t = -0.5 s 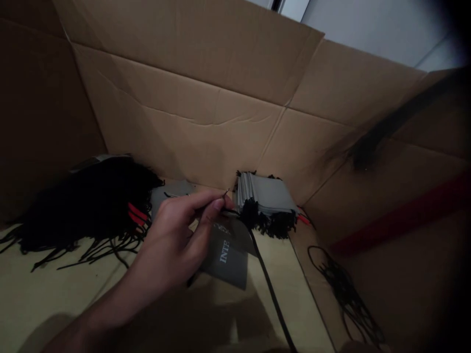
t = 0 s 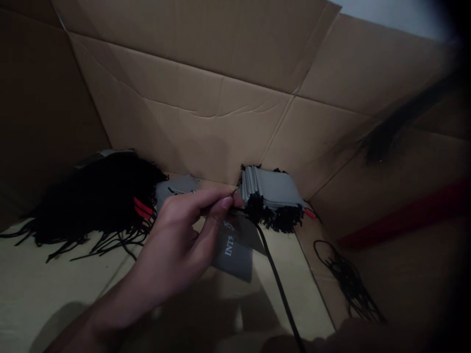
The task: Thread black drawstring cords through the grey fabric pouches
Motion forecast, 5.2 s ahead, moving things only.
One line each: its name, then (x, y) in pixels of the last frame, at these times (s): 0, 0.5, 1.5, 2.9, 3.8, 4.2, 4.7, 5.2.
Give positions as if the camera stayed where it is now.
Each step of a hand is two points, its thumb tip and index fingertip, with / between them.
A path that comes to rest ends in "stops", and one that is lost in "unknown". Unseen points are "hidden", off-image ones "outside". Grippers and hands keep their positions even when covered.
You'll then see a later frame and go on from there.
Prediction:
grey INTEX fabric pouch: (237, 230) (243, 228) (220, 220) (247, 241) (226, 220) (236, 214) (245, 218) (249, 224)
black drawstring cord: (272, 267) (251, 212) (253, 204) (242, 222) (246, 200) (224, 190) (259, 192) (264, 190)
left hand: (230, 202)/(242, 207) (234, 205)/(251, 204) (242, 213)/(265, 209) (252, 213)/(260, 219) (241, 206)/(254, 195) (229, 191)/(228, 190) (234, 199)/(230, 197) (239, 203)/(239, 202)

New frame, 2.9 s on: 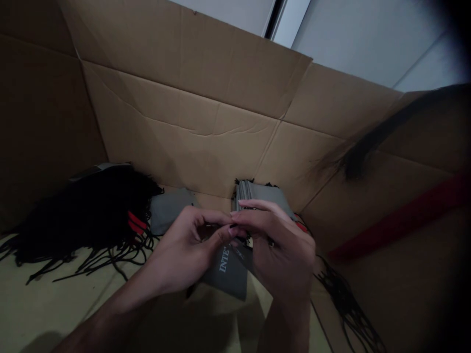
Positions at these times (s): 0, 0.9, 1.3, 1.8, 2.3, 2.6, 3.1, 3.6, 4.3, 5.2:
grey INTEX fabric pouch: (241, 253) (223, 234) (232, 228) (239, 231) (243, 237) (242, 238) (236, 234) stops
black drawstring cord: (237, 235) (240, 215) (221, 206) (252, 208) (255, 207) (255, 211) stops
left hand: (246, 227)/(253, 233) (236, 220)/(247, 211) (226, 207)/(225, 206) (230, 214)/(227, 213) (234, 218)/(234, 217) (234, 219)/(234, 220) (232, 219)/(232, 222) stops
right hand: (255, 219)/(233, 223) (256, 208)/(239, 207) (253, 236)/(228, 239) (262, 215)/(253, 219) (262, 219)/(253, 221) (260, 219)/(252, 226) (263, 221)/(249, 230) (263, 223)/(247, 232) (266, 225)/(249, 232) (267, 224)/(251, 234)

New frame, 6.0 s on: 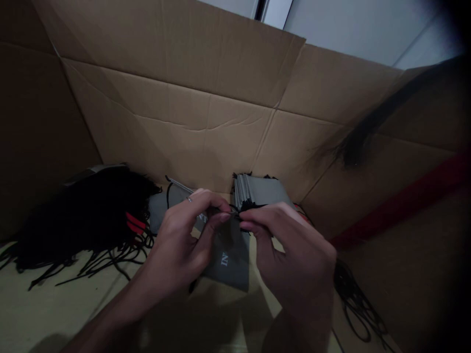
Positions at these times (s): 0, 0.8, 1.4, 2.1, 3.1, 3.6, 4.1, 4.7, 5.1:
grey INTEX fabric pouch: (230, 231) (199, 265) (204, 250) (204, 239) (215, 248) (208, 256) (203, 261) (208, 236) (214, 231)
black drawstring cord: (247, 208) (220, 209) (218, 214) (224, 213) (264, 205) (255, 213) (244, 207) (233, 197) (218, 201)
thin metal threading wire: hidden hidden hidden hidden (325, 193) (319, 197) (295, 199) (276, 199) (257, 197)
left hand: (224, 213)/(229, 217) (212, 215)/(211, 222) (206, 215)/(209, 224) (200, 207)/(207, 213) (223, 207)/(219, 218) (221, 216)/(216, 225) (220, 211)/(215, 220) (208, 201)/(210, 208) (210, 202)/(214, 209)
right hand: (254, 215)/(242, 224) (226, 224)/(213, 229) (226, 224)/(215, 229) (234, 219)/(231, 212) (238, 204)/(241, 211) (230, 217)/(229, 224) (220, 209)/(224, 220) (235, 200)/(233, 204) (224, 201)/(224, 209)

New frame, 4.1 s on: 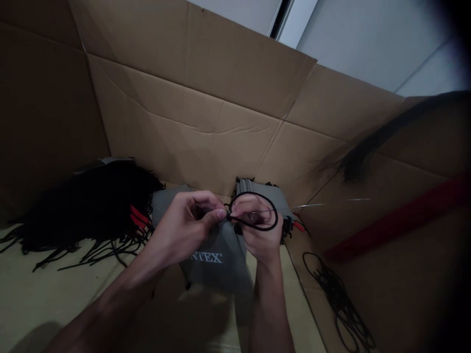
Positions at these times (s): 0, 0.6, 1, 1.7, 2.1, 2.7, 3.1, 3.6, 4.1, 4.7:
grey INTEX fabric pouch: (213, 255) (217, 233) (223, 229) (227, 232) (239, 219) (239, 224) (238, 222) (202, 197) (198, 188) (216, 207)
black drawstring cord: (254, 210) (243, 199) (228, 201) (233, 208) (244, 273) (254, 210) (248, 207) (251, 212) (249, 210) (244, 208)
thin metal threading wire: (302, 206) (283, 205) (266, 201) hidden hidden hidden hidden hidden hidden hidden
left hand: (231, 211)/(226, 218) (219, 201)/(220, 207) (220, 202)/(223, 209) (226, 207)/(230, 215) (255, 258)/(247, 244) (239, 211)/(242, 207) (231, 207)/(238, 205) (227, 206)/(241, 202) (224, 205)/(242, 203) (223, 202)/(238, 199)
right hand: (231, 209)/(233, 220) (245, 202)/(242, 206) (235, 202)/(233, 209) (242, 208)/(238, 218) (280, 201)/(267, 190) (252, 206)/(250, 204) (251, 205)/(249, 206) (246, 218)/(252, 217) (243, 212)/(245, 212) (236, 217)/(251, 200)

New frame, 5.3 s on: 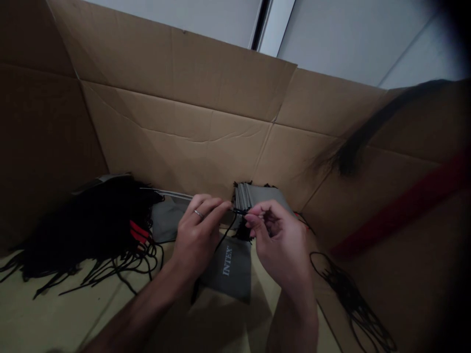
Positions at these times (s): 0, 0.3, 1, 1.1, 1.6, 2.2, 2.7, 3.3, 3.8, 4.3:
grey INTEX fabric pouch: (206, 216) (202, 212) (196, 205) (204, 212) (236, 258) (236, 279) (228, 255) (233, 247) (228, 243) (230, 238)
black drawstring cord: (235, 218) (237, 223) (235, 233) (240, 243) (237, 255) (231, 259) (241, 221) (240, 209) (295, 197) (270, 230)
left hand: (215, 210)/(232, 207) (217, 210)/(235, 209) (225, 219)/(240, 220) (229, 225)/(245, 225) (229, 220)/(241, 219) (230, 224)/(237, 228) (222, 217)/(225, 221) (221, 211)/(228, 207) (213, 211)/(224, 207) (216, 209)/(222, 210)
right hand: (249, 212)/(250, 220) (253, 214)/(254, 223) (258, 216)/(252, 223) (260, 212)/(255, 220) (246, 208)/(243, 208) (245, 224)/(238, 225) (249, 214)/(239, 225) (255, 215)/(251, 201) (301, 207)/(286, 201) (289, 213)/(280, 207)

